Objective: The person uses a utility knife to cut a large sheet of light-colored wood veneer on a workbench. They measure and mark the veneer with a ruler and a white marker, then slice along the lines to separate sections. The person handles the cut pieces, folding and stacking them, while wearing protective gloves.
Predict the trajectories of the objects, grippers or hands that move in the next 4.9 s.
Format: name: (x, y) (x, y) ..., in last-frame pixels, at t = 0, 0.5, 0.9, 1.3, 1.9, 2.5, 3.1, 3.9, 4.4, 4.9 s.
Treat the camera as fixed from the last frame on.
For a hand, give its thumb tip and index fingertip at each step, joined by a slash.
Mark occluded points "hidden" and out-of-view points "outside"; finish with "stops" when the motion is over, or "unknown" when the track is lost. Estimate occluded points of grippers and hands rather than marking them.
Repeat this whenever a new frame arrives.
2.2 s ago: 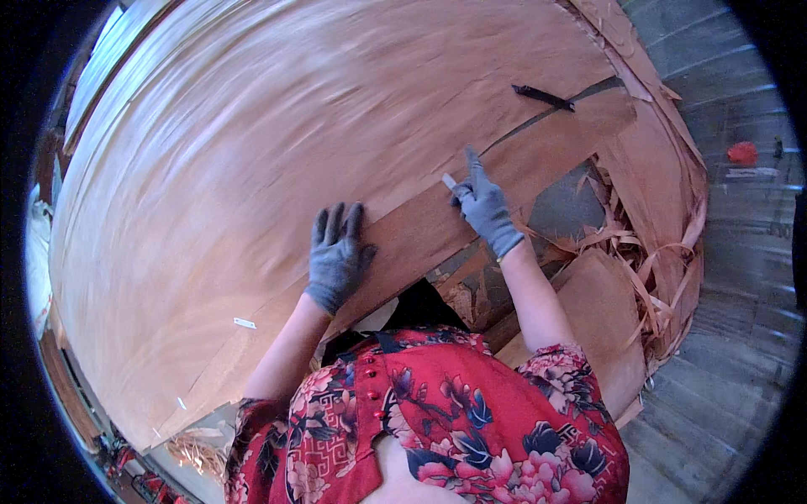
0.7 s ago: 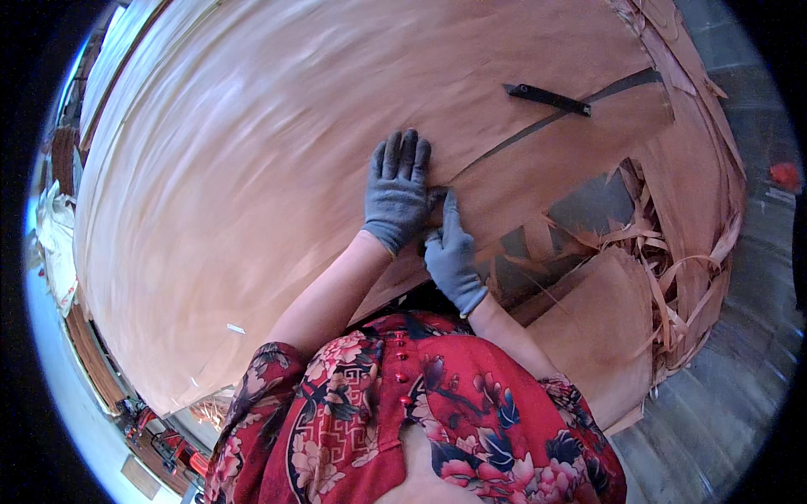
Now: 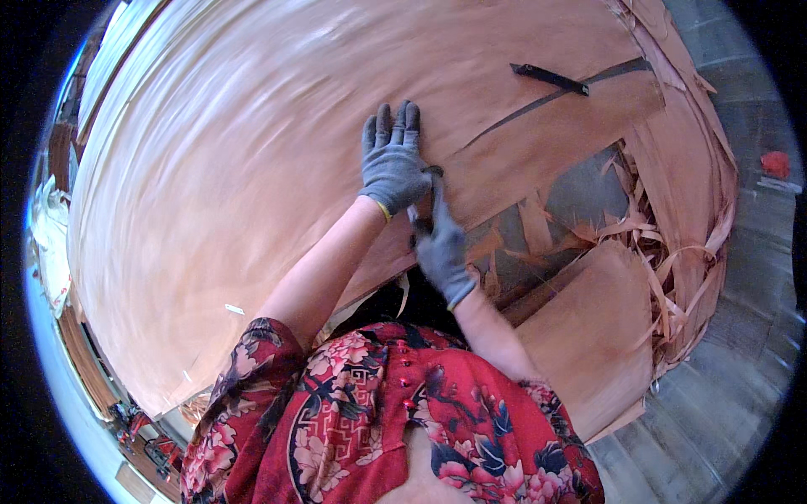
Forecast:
black utility knife: (551, 79) (551, 79) (551, 79) (551, 79) (551, 79) (551, 79) (551, 79) (569, 81) (580, 313) hidden
small white tape piece: (412, 214) (377, 207) (384, 211) (390, 215) (353, 237) (350, 220) stops
left hand: (435, 167)/(411, 108) (336, 232)/(317, 197) (358, 237)/(358, 207) (365, 211)/(344, 169) (306, 229)/(241, 211) (307, 236)/(247, 222) (347, 224)/(286, 202) (436, 121)/(415, 83) (503, 91)/(476, 48) (583, 51)/(598, 33)
right hand: (414, 215)/(443, 179) (375, 220)/(392, 174) (370, 207)/(389, 158) (390, 221)/(411, 176) (350, 247)/(357, 201) (361, 238)/(370, 180) (456, 194)/(477, 153) (558, 95)/(569, 88) (571, 308)/(569, 308) (567, 259)/(566, 257)

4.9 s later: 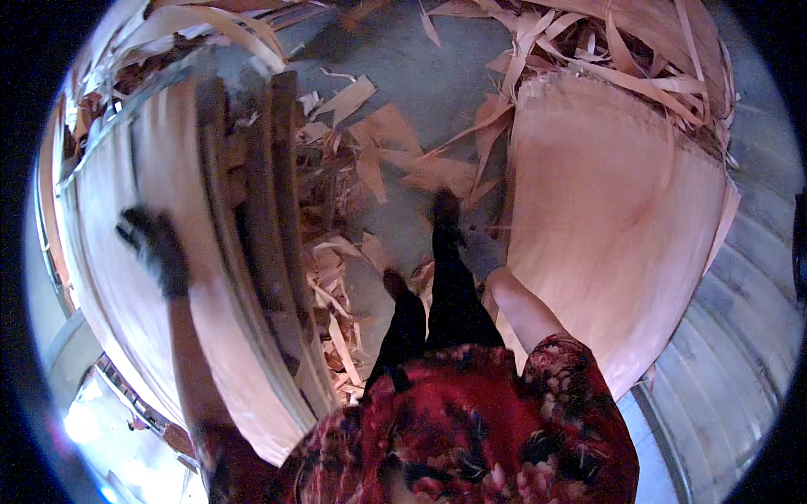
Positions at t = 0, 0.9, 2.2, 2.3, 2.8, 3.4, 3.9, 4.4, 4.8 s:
black utility knife: hidden hidden (224, 35) (221, 2) (172, 48) (127, 123) (153, 116) (145, 114) (131, 104)
pointed veneer scrap: (435, 171) (409, 168) (159, 12) (151, 25) (138, 125) (117, 195) (89, 145) (132, 204) (124, 188)
narrow veneer sliver: hidden hidden hidden hidden (144, 164) (150, 221) (221, 307) hidden hidden
left hand: (161, 215)/(129, 209) (162, 246)/(134, 235) (192, 195)/(151, 190) (202, 115)/(163, 109) (152, 113)/(154, 126) (141, 185)/(141, 198) (213, 287)/(210, 277) (336, 281)/(310, 356) (183, 212)/(149, 291)
right hand: (463, 242)/(465, 233) (443, 185)/(446, 176) (222, 49)/(196, 46) (224, 21)/(198, 27) (176, 58)/(178, 60) (137, 150)/(143, 150) (123, 145)/(124, 140) (159, 118)/(126, 126) (138, 119)/(141, 120)

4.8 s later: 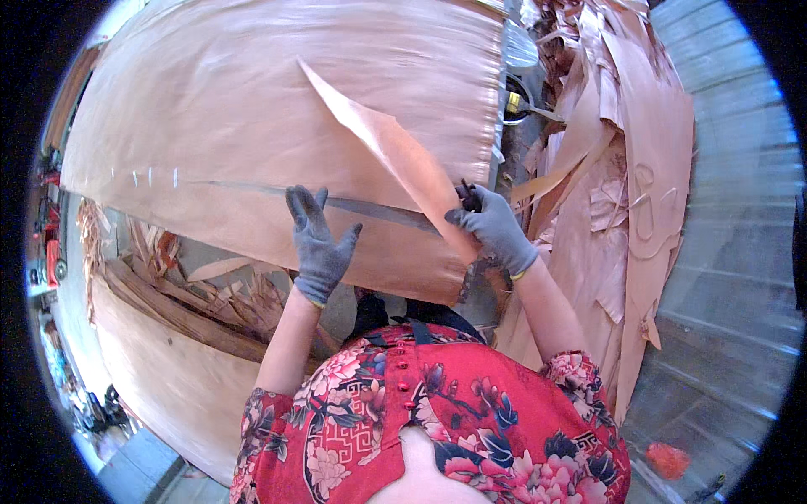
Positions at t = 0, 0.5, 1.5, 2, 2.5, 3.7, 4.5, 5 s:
black utility knife: (470, 199) (434, 219) (473, 260) (483, 385) (491, 401) (522, 452) outside (530, 466)
pointed veneer scrap: (403, 157) (391, 135) (414, 178) (414, 178) hidden hidden hidden hidden
curled veneer offcuts: (542, 467) (542, 467) (542, 467) (542, 467) (542, 467) (530, 464) (501, 487) (524, 468)
left hand: (354, 227)/(301, 188) (325, 217)/(285, 197) (329, 190)/(310, 169) (383, 178)/(369, 150) (585, 296)/(610, 276) unknown
right hand: (448, 212)/(453, 192) (448, 206)/(444, 189) (472, 263)/(484, 242) (482, 383)/(481, 382) (489, 404)/(489, 402) (526, 462)/(526, 458) outside (526, 472)/(530, 472)

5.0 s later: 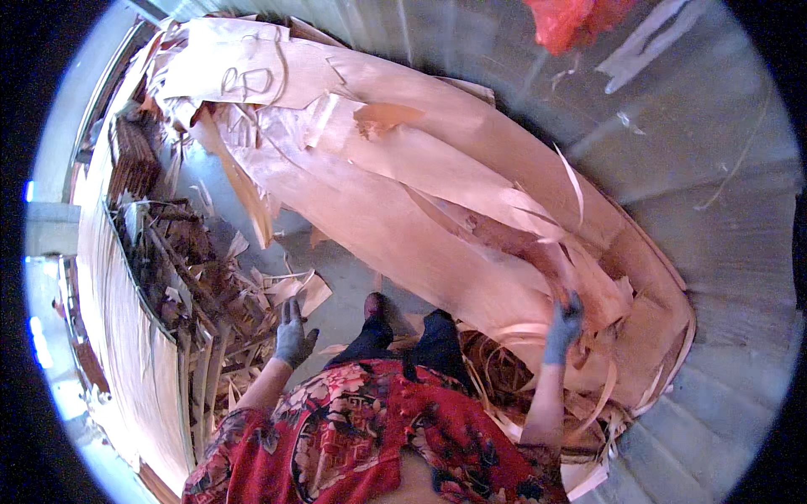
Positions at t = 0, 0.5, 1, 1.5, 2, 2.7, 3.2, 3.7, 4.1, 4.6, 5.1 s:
black utility knife: (555, 291) (468, 206) (422, 308) (267, 308) (183, 152) (119, 147) (239, 151) (299, 141) (385, 82) (773, 186) (72, 193)
long veneer sheet: (460, 176) (424, 195) (283, 289) (175, 270) (164, 232) (110, 169) (154, 173) (144, 209) (255, 100) (578, 88) (153, 198)
ragged veneer strip: hidden hidden hidden hidden hidden hidden hidden hidden (178, 239) (264, 227) (231, 283)
curled veneer offcuts: (574, 290) (589, 310) (589, 310) hidden hidden hidden hidden hidden hidden hidden hidden
left hand: (314, 332)/(288, 301) (306, 404)/(275, 391) (313, 296)/(311, 278) (253, 275)/(251, 262) (187, 249)/(191, 243) (101, 241)/(77, 257) (79, 222)/(44, 202) (136, 217)/(89, 156) (167, 218)/(140, 183) (193, 268)/(192, 270) (277, 240)/(257, 173)
right hand: (561, 303)/(572, 293) (469, 205)/(471, 207) (411, 313)/(415, 303) (263, 308)/(257, 266) (170, 169)/(185, 157) (130, 174)/(133, 136) (233, 207)/(240, 125) (280, 189)/(282, 136) (338, 109)/(351, 80) unknown

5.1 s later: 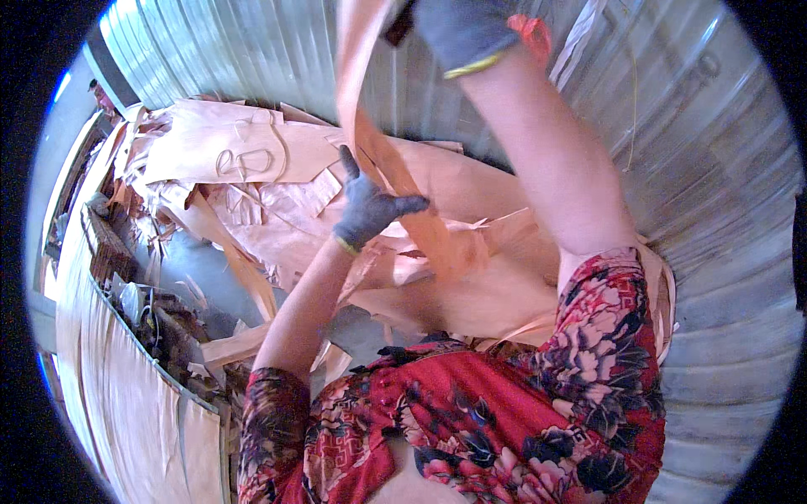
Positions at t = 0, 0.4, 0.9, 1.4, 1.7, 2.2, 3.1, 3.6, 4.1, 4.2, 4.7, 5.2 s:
black utility knife: (402, 25) (413, 131) (429, 282) (388, 258) (276, 315) (188, 185) (162, 409) (167, 384) (171, 402) (173, 405) (179, 425) (210, 437)
pointed veneer scrap: hidden hidden hidden hidden hidden hidden (146, 432) (172, 431) (157, 294) (162, 283) hidden hidden
long veneer sheet: (366, 113) (216, 156) (148, 214) (131, 371) (172, 407) (205, 404) (75, 406) outside outside outside (182, 492) (195, 500)
left hand: (416, 206)/(381, 160) (250, 164)/(256, 155) (90, 225)/(102, 206) (152, 334)/(159, 322) (203, 333)/(207, 319) (167, 368)/(115, 366) unknown
right hand: outside (368, 111)/(372, 117) (429, 295)/(431, 289) (381, 267)/(377, 254) (247, 280)/(249, 300) (158, 157)/(154, 162) (170, 423)/(149, 408) (180, 395)/(159, 376) (201, 285)/(205, 277) (204, 296)/(211, 291) (156, 409)/(163, 410) (184, 416)/(192, 421)

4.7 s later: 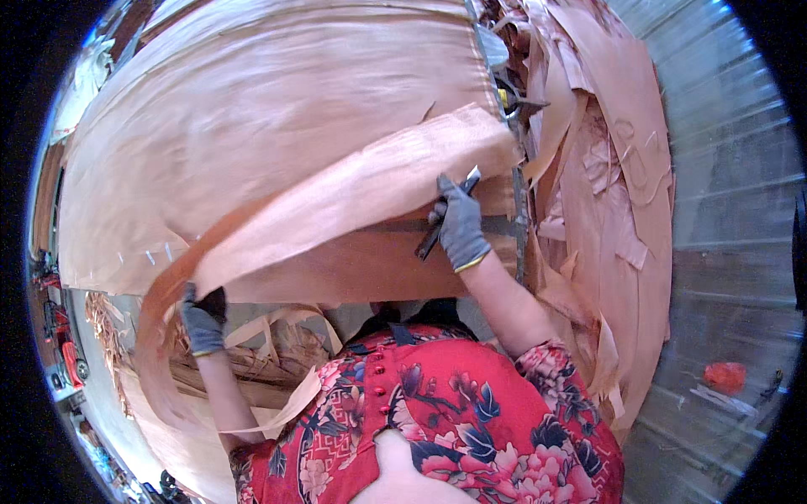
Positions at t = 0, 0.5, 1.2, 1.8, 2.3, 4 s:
black utility knife: (444, 217) (464, 272) (551, 212) (527, 242) (527, 225) (421, 220)
long veneer sheet: (296, 220) (280, 229) (338, 220) (357, 235) (342, 240) (258, 240)
left hand: (189, 280)/(200, 270) (200, 237)/(207, 233) (226, 249)/(239, 249) (221, 265)/(225, 268) (240, 280)/(233, 269) (198, 222)/(168, 212)
right hand: (443, 173)/(446, 184) (467, 227)/(467, 241) (530, 209)/(531, 213) (511, 240)/(515, 244) (509, 224)/(513, 227) (401, 203)/(407, 210)

